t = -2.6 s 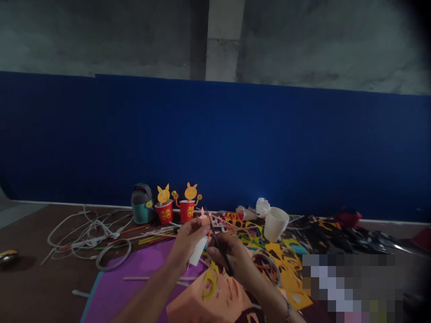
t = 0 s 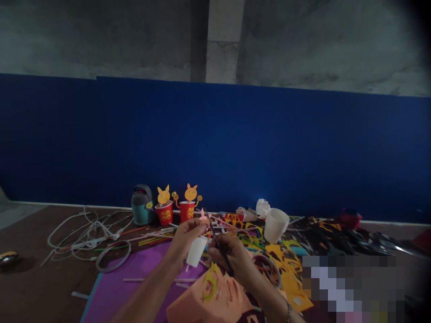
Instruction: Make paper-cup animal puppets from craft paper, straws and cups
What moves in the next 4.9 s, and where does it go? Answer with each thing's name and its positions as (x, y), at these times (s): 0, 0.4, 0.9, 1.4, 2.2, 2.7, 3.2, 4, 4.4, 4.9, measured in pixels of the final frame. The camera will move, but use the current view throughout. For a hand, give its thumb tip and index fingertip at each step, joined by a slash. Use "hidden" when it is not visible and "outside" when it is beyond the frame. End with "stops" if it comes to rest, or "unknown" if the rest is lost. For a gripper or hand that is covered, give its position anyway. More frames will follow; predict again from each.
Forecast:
black scissors: (218, 244) (218, 244) (218, 244) (216, 244) (218, 245) (218, 244) (218, 243) (218, 243) (219, 243) (229, 232)
small orange paper cutout: (205, 224) (205, 225) (204, 225) (205, 226) (206, 226) (205, 226) (204, 225) (204, 227) (204, 227) (216, 237)
left hand: (207, 225)/(202, 230) (209, 228)/(204, 232) (206, 226)/(202, 230) (209, 230)/(203, 234) (211, 229)/(204, 234) (210, 228)/(203, 233) (208, 227)/(203, 231) (204, 223)/(200, 230) (203, 222)/(199, 229) (217, 239)/(215, 243)
right hand: (207, 252)/(213, 252) (208, 252)/(214, 254) (207, 252)/(214, 255) (208, 256)/(212, 252) (207, 254)/(214, 255) (207, 254)/(214, 254) (208, 253)/(215, 255) (209, 255)/(218, 257) (210, 255)/(218, 259) (217, 241)/(223, 231)

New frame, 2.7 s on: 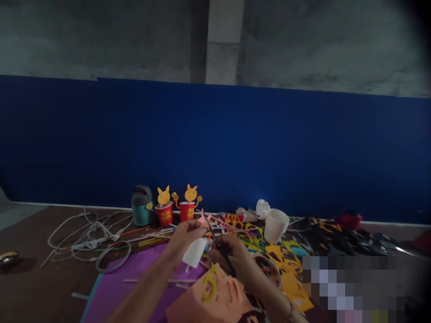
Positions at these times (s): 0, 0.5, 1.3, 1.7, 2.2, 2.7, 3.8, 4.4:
black scissors: (218, 244) (218, 244) (218, 244) (218, 244) (229, 233) (229, 232) (218, 243) (218, 242)
small orange paper cutout: (205, 227) (204, 226) (203, 228) (203, 228) (216, 238) (215, 231) (211, 226) (211, 225)
left hand: (209, 229)/(203, 234) (207, 227)/(202, 232) (203, 224)/(200, 230) (203, 222)/(199, 229) (216, 239)/(215, 243) (215, 234)/(210, 238) (212, 232)/(208, 238) (212, 230)/(210, 236)
right hand: (207, 255)/(214, 255) (208, 254)/(215, 256) (209, 256)/(217, 258) (209, 255)/(217, 259) (217, 242)/(222, 232) (217, 237)/(220, 231) (207, 249)/(211, 248) (212, 245)/(211, 248)

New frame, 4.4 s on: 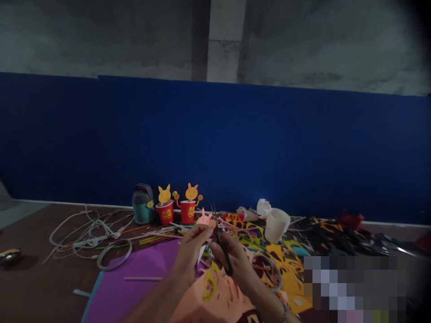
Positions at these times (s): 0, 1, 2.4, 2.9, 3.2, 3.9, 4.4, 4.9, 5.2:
black scissors: (220, 241) (219, 241) (221, 244) (232, 232) (231, 231) (232, 230) (235, 229) (228, 234) (218, 239)
small orange paper cutout: (212, 224) (211, 224) (206, 233) (218, 238) (218, 236) (220, 238) (221, 236) (214, 231) (209, 229)
left hand: (213, 229)/(211, 235) (213, 227)/(210, 232) (206, 237)/(204, 238) (219, 243)/(216, 245) (219, 238)/(213, 240) (221, 242)/(215, 244) (221, 239)/(217, 242) (216, 230)/(211, 235) (209, 231)/(208, 233)
right hand: (213, 244)/(213, 246) (211, 248)/(215, 249) (211, 253)/(217, 254) (219, 237)/(225, 229) (219, 236)/(224, 230) (221, 236)/(226, 228) (223, 232)/(228, 227) (216, 241)/(220, 232) (210, 256)/(213, 250)

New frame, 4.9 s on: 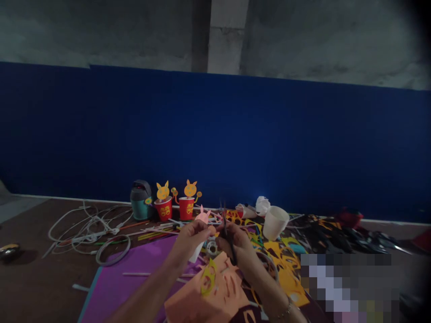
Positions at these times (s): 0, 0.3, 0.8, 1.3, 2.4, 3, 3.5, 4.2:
black scissors: (226, 233) (216, 239) (218, 241) (216, 242) (214, 241) (241, 237) hidden hidden
orange craft paper sheet with cut holes: (209, 294) (209, 294) (209, 294) (209, 294) (209, 294) (209, 294) (224, 289) (223, 290)
white cup puppet with pink animal head: (196, 250) (196, 250) (196, 250) (196, 250) (196, 250) (196, 250) (196, 238) (191, 240)
left hand: (214, 230)/(209, 234) (207, 230)/(205, 232) (209, 226)/(205, 232) (209, 228)/(208, 232) (208, 227)/(207, 229) (219, 231)/(214, 235) (223, 262)/(225, 266) (220, 264)/(222, 267)
right hand: (213, 241)/(217, 232) (207, 256)/(210, 249) (207, 250)/(210, 246) (203, 250)/(209, 248) (205, 247)/(213, 253) (239, 241)/(244, 235) (251, 254)/(251, 246) (249, 271)/(247, 270)

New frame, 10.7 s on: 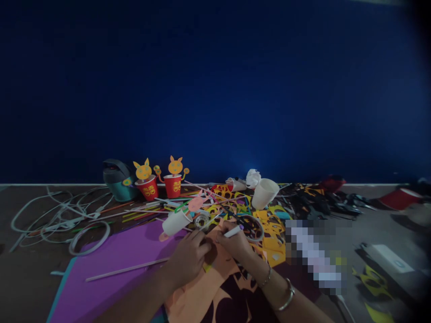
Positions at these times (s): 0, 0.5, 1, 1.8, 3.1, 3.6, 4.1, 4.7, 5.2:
white marker pen: (232, 231) (233, 231) (232, 231) (232, 231) (257, 213) (246, 217) (237, 228) (226, 240) (227, 231)
left hand: (203, 253)/(210, 253) (203, 253)/(212, 252) (203, 253)/(210, 253) (204, 253)/(212, 253) (201, 246)/(209, 245) (202, 241)/(208, 243) (201, 239)/(207, 239) (203, 233)/(206, 230) (205, 238)/(209, 235)
right hand: (221, 234)/(226, 236) (221, 232)/(227, 235) (220, 233)/(227, 236) (218, 232)/(225, 236) (240, 204)/(239, 212) (237, 216)/(233, 210) (242, 230)/(232, 216) (217, 233)/(210, 226) (220, 226)/(223, 236)

